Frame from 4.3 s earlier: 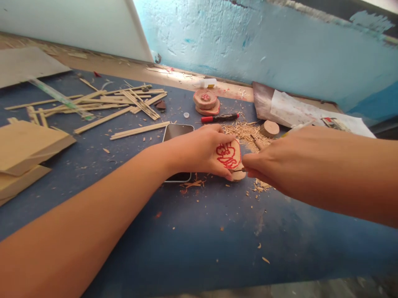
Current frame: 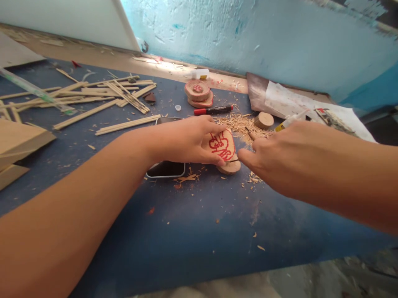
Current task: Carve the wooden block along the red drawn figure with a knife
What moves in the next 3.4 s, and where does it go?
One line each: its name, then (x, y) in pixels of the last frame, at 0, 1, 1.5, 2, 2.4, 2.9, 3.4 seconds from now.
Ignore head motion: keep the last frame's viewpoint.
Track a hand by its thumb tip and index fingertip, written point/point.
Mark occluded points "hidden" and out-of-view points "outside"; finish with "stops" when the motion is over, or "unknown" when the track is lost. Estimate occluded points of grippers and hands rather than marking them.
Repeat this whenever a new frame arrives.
wood-handled carving knife: (238, 160) (239, 159) (243, 150) (249, 138) (257, 122) (274, 134) (286, 136)

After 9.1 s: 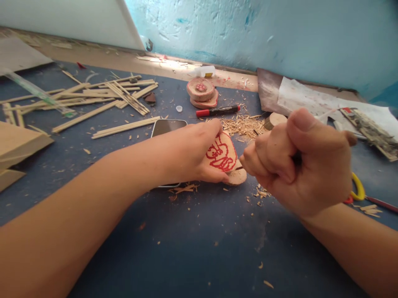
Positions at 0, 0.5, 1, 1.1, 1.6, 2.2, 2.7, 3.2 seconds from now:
wood-handled carving knife: (295, 157) (278, 166) (293, 155) (294, 158) (288, 158) (271, 145) (308, 156) (312, 150)
right hand: (270, 103)/(291, 185) (263, 128)/(272, 194) (276, 104)/(299, 178) (272, 111)/(290, 187) (278, 111)/(283, 181) (265, 102)/(273, 165) (281, 112)/(304, 185) (273, 106)/(296, 181)

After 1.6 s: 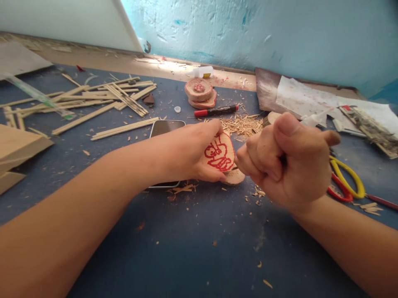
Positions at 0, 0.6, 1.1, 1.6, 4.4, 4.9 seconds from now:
wood-handled carving knife: (283, 156) (267, 143) (303, 153) (306, 147) (264, 165) (262, 168)
left hand: (223, 177)/(216, 147) (222, 178)/(215, 148) (223, 176)/(217, 147) (223, 177)/(215, 148) (223, 176)/(226, 132) (223, 177)/(222, 136)
right hand: (271, 109)/(279, 179) (259, 100)/(269, 163) (274, 110)/(300, 183) (266, 104)/(291, 179) (260, 169)/(283, 182) (258, 172)/(273, 186)

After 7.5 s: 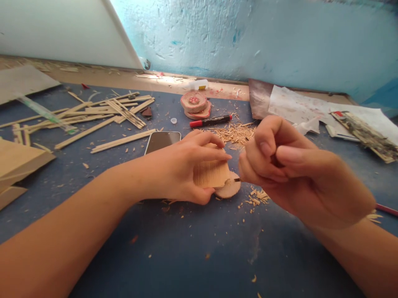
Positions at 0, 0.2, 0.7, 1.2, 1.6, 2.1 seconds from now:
wood-handled carving knife: (275, 162) (292, 174) (287, 183) (285, 185) (277, 165) (294, 179)
right hand: (264, 156)/(284, 162) (329, 87)/(298, 179) unknown

